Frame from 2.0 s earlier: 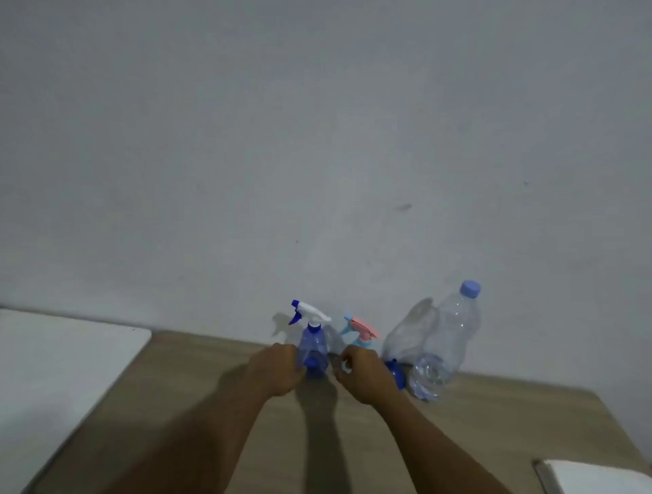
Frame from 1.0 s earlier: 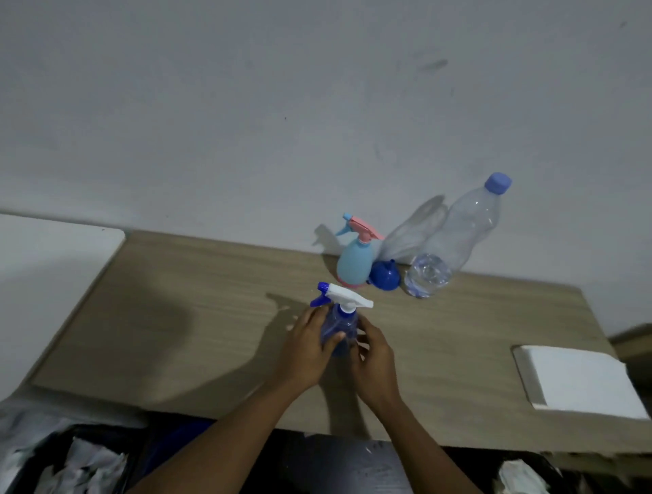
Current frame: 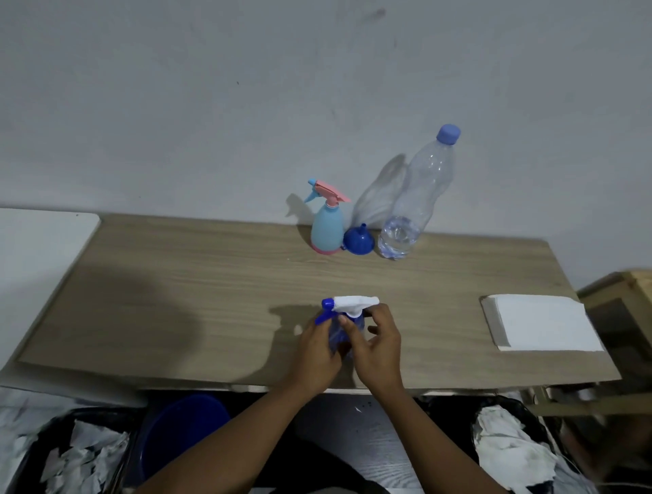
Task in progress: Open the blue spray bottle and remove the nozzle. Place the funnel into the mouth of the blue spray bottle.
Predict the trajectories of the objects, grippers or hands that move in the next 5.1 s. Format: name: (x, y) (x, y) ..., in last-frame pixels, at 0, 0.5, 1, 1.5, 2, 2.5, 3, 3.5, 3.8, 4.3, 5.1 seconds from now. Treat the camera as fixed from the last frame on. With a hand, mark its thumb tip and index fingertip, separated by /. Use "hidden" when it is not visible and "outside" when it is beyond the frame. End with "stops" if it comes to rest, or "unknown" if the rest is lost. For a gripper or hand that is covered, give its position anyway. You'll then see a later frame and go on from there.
translucent blue spray bottle body: (343, 331) (368, 340) (372, 345) (368, 344) (374, 344) (373, 345) (367, 344) (372, 341) (374, 341) (354, 332) (350, 327)
white and blue spray nozzle with tube: (346, 306) (376, 320) (380, 325) (385, 323) (380, 325) (381, 323) (383, 320) (399, 304) (433, 270) (436, 250) (399, 290)
left hand: (337, 345)/(344, 318) (353, 355)/(360, 322) (363, 348)/(367, 318) (370, 348)/(366, 314) (356, 354)/(369, 319) (367, 346)/(366, 316) (363, 350)/(369, 315) (360, 350)/(370, 311) (370, 346)/(371, 310) (354, 336)/(344, 306) (353, 332)/(340, 302)
right hand: (344, 317)/(351, 309) (367, 330)/(374, 316) (373, 335)/(380, 317) (377, 334)/(376, 312) (372, 339)/(377, 314) (371, 331)/(378, 318) (368, 330)/(369, 309) (386, 315)/(378, 301) (409, 280)/(409, 269) (429, 265)/(435, 279) (401, 293)/(414, 301)

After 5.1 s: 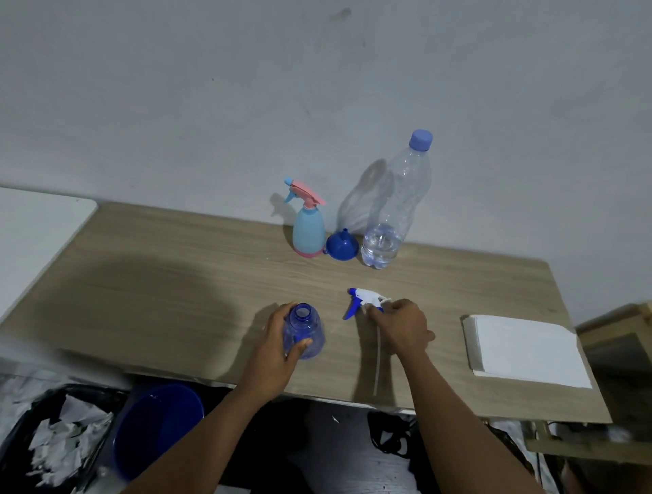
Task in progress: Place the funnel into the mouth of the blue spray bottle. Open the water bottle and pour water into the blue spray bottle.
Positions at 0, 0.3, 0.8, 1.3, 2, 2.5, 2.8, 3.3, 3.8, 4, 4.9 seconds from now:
translucent blue spray bottle body: (304, 331) (291, 310) (286, 300) (286, 311) (319, 345) (320, 348) stops
blue plastic funnel: (341, 245) (341, 245) (334, 243) (322, 279) (355, 308) (338, 303) (317, 304) (322, 309) stops
large clear plastic water bottle: (397, 203) (397, 203) (397, 203) (397, 203) (397, 203) (397, 203) (397, 203) (397, 203) (397, 203) (395, 208) (439, 319)
light blue bottle cap: (421, 141) (421, 141) (421, 141) (421, 141) (421, 141) (421, 141) (421, 141) (421, 141) (421, 141) (421, 141) (491, 261)
left hand: (308, 337)/(297, 305) (297, 320)/(283, 290) (295, 316)/(280, 283) (296, 322)/(281, 290) (328, 342)/(314, 310) (323, 344)/(311, 315) (324, 346)/(316, 322) (316, 368)/(285, 313) (367, 178)/(345, 148) (422, 171)/(388, 145) (489, 300)/(470, 252)
right hand: (370, 302)/(384, 312) (347, 263)/(355, 254) (330, 246)/(347, 227) (319, 295)/(327, 270) (344, 315)/(362, 299) (310, 326)/(331, 271) (291, 327)/(316, 264) (329, 276)/(345, 252) (421, 184)/(449, 168) (409, 190)/(435, 164) (487, 333)/(505, 289)

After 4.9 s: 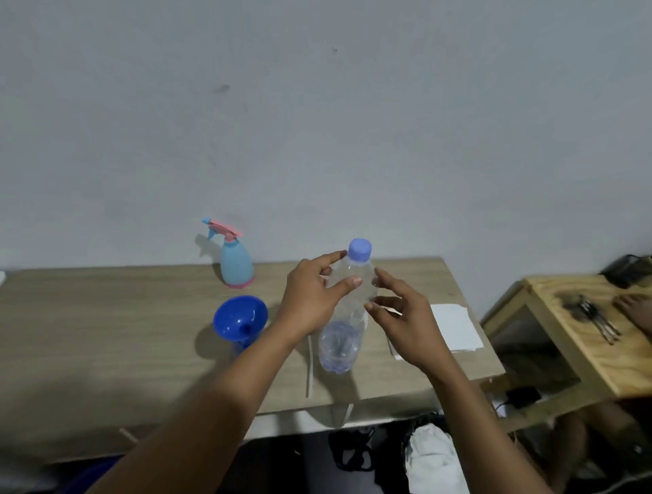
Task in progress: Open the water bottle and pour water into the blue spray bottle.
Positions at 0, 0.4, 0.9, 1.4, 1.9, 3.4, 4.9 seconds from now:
translucent blue spray bottle body: (242, 347) (242, 347) (242, 347) (242, 347) (242, 347) (242, 347) (248, 366)
large clear plastic water bottle: (346, 311) (342, 319) (338, 318) (337, 315) (340, 313) (339, 310) (350, 347)
light blue bottle cap: (360, 250) (353, 262) (351, 258) (348, 255) (353, 252) hidden (355, 372)
left hand: (360, 278)/(344, 246) (367, 310)/(339, 264) (360, 303)/(334, 263) (359, 300)/(331, 262) (359, 301)/(333, 262) (362, 301)/(334, 267) (264, 342)/(236, 310)
right hand: (370, 306)/(377, 270) (381, 294)/(377, 269) (344, 259)/(348, 248) (350, 256)/(349, 242) (340, 254)/(354, 237) (333, 308)/(361, 278) (297, 331)/(287, 285)

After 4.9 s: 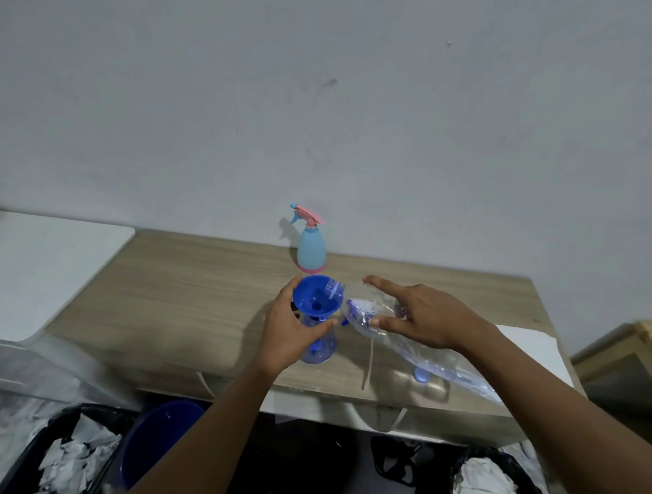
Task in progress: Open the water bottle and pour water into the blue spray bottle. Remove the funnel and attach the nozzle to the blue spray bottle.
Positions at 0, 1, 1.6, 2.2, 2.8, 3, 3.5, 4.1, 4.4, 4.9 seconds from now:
translucent blue spray bottle body: (318, 341) (312, 337) (312, 336) (315, 334) (318, 336) (318, 336) (315, 337) (311, 339) (295, 329) (256, 318)
blue plastic funnel: (318, 296) (314, 294) (314, 293) (316, 293) (316, 296) (315, 295) (314, 296) (313, 292) (316, 284) (321, 322)
large clear plastic water bottle: (423, 344) (438, 333) (438, 330) (420, 300) (425, 292) stops
left hand: (336, 322)/(317, 286) (334, 321)/(313, 278) (338, 320)/(314, 275) (339, 322)/(314, 275) (338, 324)/(314, 276) (337, 324)/(315, 277) (332, 336)/(288, 276) (311, 330)/(311, 314) (305, 328)/(302, 309) (269, 320)/(262, 301)
right hand: (371, 318)/(365, 273) (368, 312)/(358, 268) (369, 311)/(360, 269) (403, 280)/(428, 235) (415, 286)/(455, 258) (414, 290)/(469, 263) (338, 317)/(352, 282) (298, 311)/(330, 252) (297, 299)/(338, 253) (311, 330)/(345, 301)

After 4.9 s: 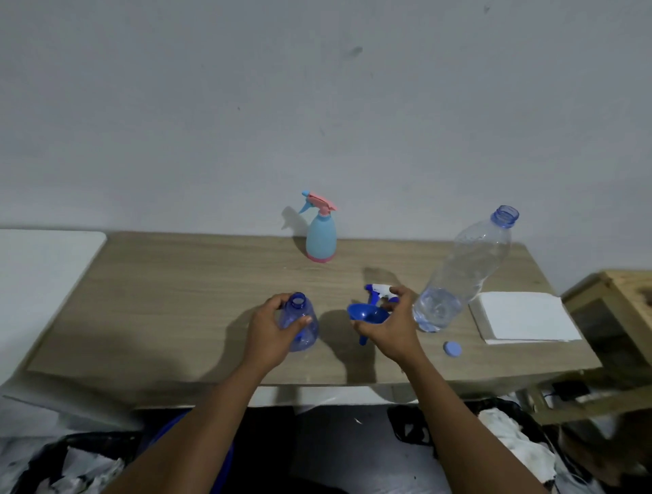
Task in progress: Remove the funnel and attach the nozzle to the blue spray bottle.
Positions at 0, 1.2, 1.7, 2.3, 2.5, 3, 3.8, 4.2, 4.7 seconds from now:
white and blue spray nozzle with tube: (382, 292) (382, 292) (380, 293) (365, 222) (332, 216) (315, 272) (300, 289) (311, 286) (308, 283)
blue plastic funnel: (368, 317) (342, 330) (343, 339) stops
left hand: (306, 321)/(295, 301) (309, 317)/(296, 295) (308, 317)/(297, 295) (314, 324)/(303, 301) (315, 324)/(306, 303) (312, 325)/(306, 307) (294, 317)/(306, 313) (303, 332)/(301, 299) (296, 325)/(296, 302)
right hand: (356, 325)/(386, 291) (336, 348)/(347, 311) (389, 300)/(383, 294) (361, 237)/(376, 226) (328, 232)/(347, 214) (305, 284)/(321, 265) (292, 308)/(309, 295) (295, 318)/(314, 297) (294, 306)/(303, 294)

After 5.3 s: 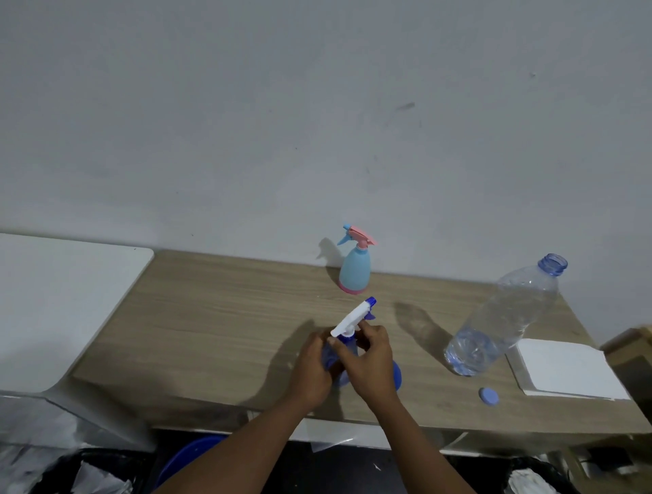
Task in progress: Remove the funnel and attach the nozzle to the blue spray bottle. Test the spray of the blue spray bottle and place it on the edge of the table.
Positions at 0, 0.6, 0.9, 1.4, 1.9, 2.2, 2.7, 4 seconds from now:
translucent blue spray bottle body: (339, 358) (336, 357) (334, 355) (336, 361) (332, 362) (345, 359) (378, 402) (427, 442)
white and blue spray nozzle with tube: (354, 318) (352, 318) (352, 316) (351, 318) (352, 319) (361, 286) (347, 322) (400, 349)
left hand: (336, 349)/(341, 336) (339, 354)/(339, 334) (328, 342)/(340, 339) (336, 366)/(336, 336) (333, 367)/(331, 339) (297, 377)/(263, 340) (300, 392)/(263, 345) (301, 392)/(263, 346)
right hand: (333, 338)/(346, 331) (337, 338)/(346, 330) (336, 335)/(350, 334) (337, 338)/(342, 332) (327, 329)/(351, 304) (351, 289)/(344, 294) (339, 306)/(339, 336) (390, 330)/(394, 354)

